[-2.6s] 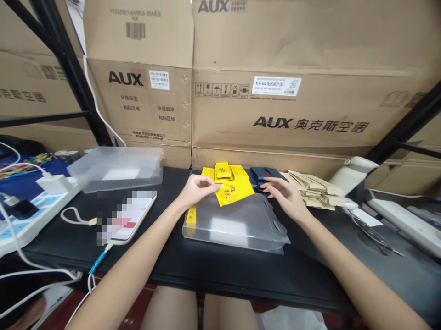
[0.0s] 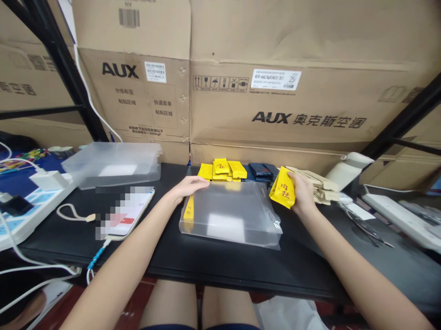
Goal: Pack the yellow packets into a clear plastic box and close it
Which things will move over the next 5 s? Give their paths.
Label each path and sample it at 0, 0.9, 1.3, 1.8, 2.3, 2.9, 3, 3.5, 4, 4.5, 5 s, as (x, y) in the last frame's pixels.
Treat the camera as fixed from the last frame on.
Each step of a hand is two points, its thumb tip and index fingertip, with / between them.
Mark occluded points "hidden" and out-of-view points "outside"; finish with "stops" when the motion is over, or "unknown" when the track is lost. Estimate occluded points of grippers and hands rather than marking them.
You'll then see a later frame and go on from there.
yellow packet: (283, 188) (270, 195) (269, 195) (270, 194) (265, 193) (256, 196) (252, 198) (246, 189) (245, 191) (241, 193) (246, 197)
clear plastic box: (229, 214) (228, 210) (229, 210) (226, 211) (227, 209) (227, 208) (228, 209) (230, 207) (230, 208) (233, 207) (236, 208)
left hand: (211, 184)/(209, 184) (210, 183)/(208, 183) (210, 183)/(208, 183) (206, 179)/(203, 179) (209, 181)/(204, 180) (210, 183)/(204, 180) (209, 183)/(204, 180) (210, 183)/(208, 182) (211, 183)/(207, 182) (213, 184)/(210, 184) (203, 175)/(203, 177)
right hand: (285, 173)/(287, 175) (274, 183)/(277, 187) (273, 182)/(275, 187) (277, 179)/(279, 185) (272, 180)/(273, 188) (267, 189)/(265, 189) (264, 192)/(262, 191) (264, 188)/(255, 186) (263, 198)/(254, 183) (256, 192)/(249, 185) (254, 196)/(253, 192)

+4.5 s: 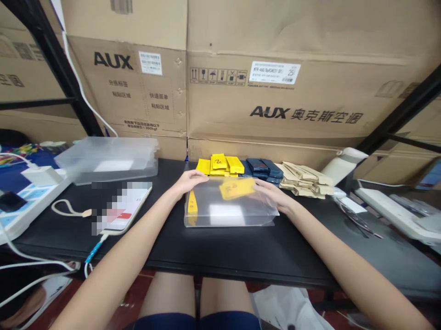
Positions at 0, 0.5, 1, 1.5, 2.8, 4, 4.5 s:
yellow packet: (238, 188) (243, 192) (243, 189) (246, 187) (229, 194) (226, 191) (221, 192)
clear plastic box: (230, 202) (233, 202) (236, 203) (238, 201) (249, 213) (241, 212) (241, 211)
left hand: (211, 179)/(208, 179) (201, 170)/(201, 172) (202, 178)/(204, 173) (209, 181)/(206, 176) (214, 189)/(214, 186) (213, 182)/(212, 180) (212, 178)/(211, 180)
right hand: (253, 187)/(246, 181) (252, 191)/(250, 187) (251, 189)/(253, 188) (255, 184)/(253, 183) (244, 194)/(237, 189) (241, 193)/(241, 191) (235, 206)/(238, 207)

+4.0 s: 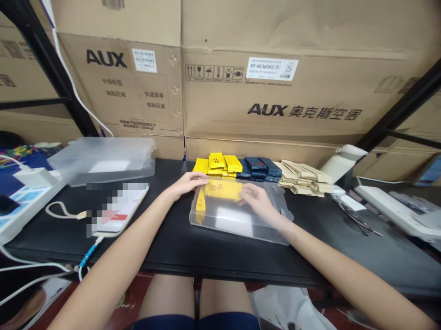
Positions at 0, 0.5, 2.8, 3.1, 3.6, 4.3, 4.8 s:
yellow packet: (223, 190) (219, 191) (202, 193) (201, 192) (200, 193) (199, 196) (195, 192)
clear plastic box: (239, 211) (239, 210) (238, 215) (239, 215) (237, 215) (237, 215) (232, 201)
left hand: (210, 181)/(209, 179) (209, 177)/(208, 179) (211, 177)/(210, 182) (204, 173)/(211, 181) (205, 177)/(211, 179) (210, 186)/(211, 180) (205, 182)/(203, 175)
right hand: (238, 192)/(238, 190) (233, 205)/(236, 206) (218, 229)/(206, 201) (220, 230)/(207, 201) (213, 229)/(204, 197) (211, 228)/(203, 196) (238, 194)/(231, 191)

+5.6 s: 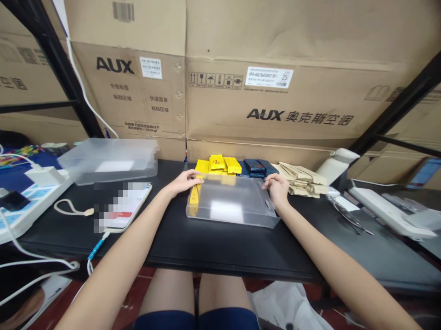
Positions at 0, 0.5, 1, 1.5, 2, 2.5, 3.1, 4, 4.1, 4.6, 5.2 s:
left hand: (205, 182)/(202, 176) (205, 181)/(203, 179) (205, 175)/(202, 179) (199, 169)/(201, 171) (198, 168)/(201, 173) (195, 166)/(198, 172) (194, 167)/(195, 172) (197, 170)/(201, 175) (198, 171)/(201, 177) (197, 170)/(196, 172) (190, 167)/(189, 165)

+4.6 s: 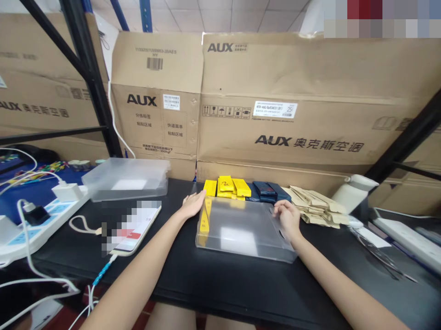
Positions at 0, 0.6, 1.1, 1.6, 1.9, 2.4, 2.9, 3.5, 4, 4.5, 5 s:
yellow packet: (210, 187) (203, 186) (200, 185) (202, 187) (202, 185) (203, 187) (201, 188) (198, 178) (208, 177) (237, 205) (240, 208)
left hand: (205, 191)/(204, 192) (198, 188)/(197, 185) (194, 191)/(194, 187) (200, 193)/(202, 190) (197, 195)/(202, 189) (199, 200)/(206, 195) (200, 198)/(203, 199) (192, 180)/(194, 179) (197, 178)/(193, 179) (220, 199)/(218, 200) (223, 202)/(221, 207)
right hand: (279, 209)/(277, 206) (278, 209)/(276, 206) (278, 209)/(276, 206) (278, 209)/(276, 206) (277, 209)/(276, 206) (277, 209)/(276, 206) (276, 209)/(275, 207) (276, 209)/(273, 206) (285, 205)/(282, 201) (256, 212)/(257, 196) (252, 219)/(250, 201)

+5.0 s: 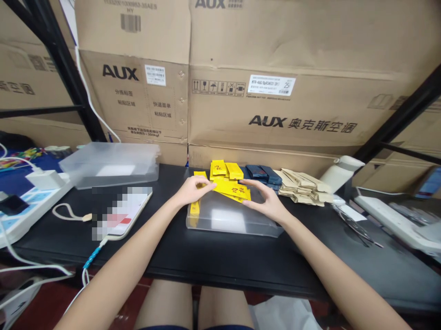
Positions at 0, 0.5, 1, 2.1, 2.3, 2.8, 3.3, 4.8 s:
yellow packet: (232, 190) (266, 184) (269, 187) (259, 174) (259, 171) (257, 170) (261, 172) (263, 168)
left hand: (215, 184)/(214, 189) (210, 185)/(208, 181) (198, 174)/(199, 175) (198, 170)/(200, 171) (198, 170)/(200, 171) (201, 168)/(200, 173) (207, 176)/(204, 175) (208, 179)/(203, 175)
right hand: (244, 200)/(242, 182) (283, 170)/(277, 180) (284, 168)/(278, 178) (267, 175)/(267, 176) (267, 175)/(267, 175) (265, 176)/(264, 174) (270, 173)/(268, 174) (264, 180)/(269, 175)

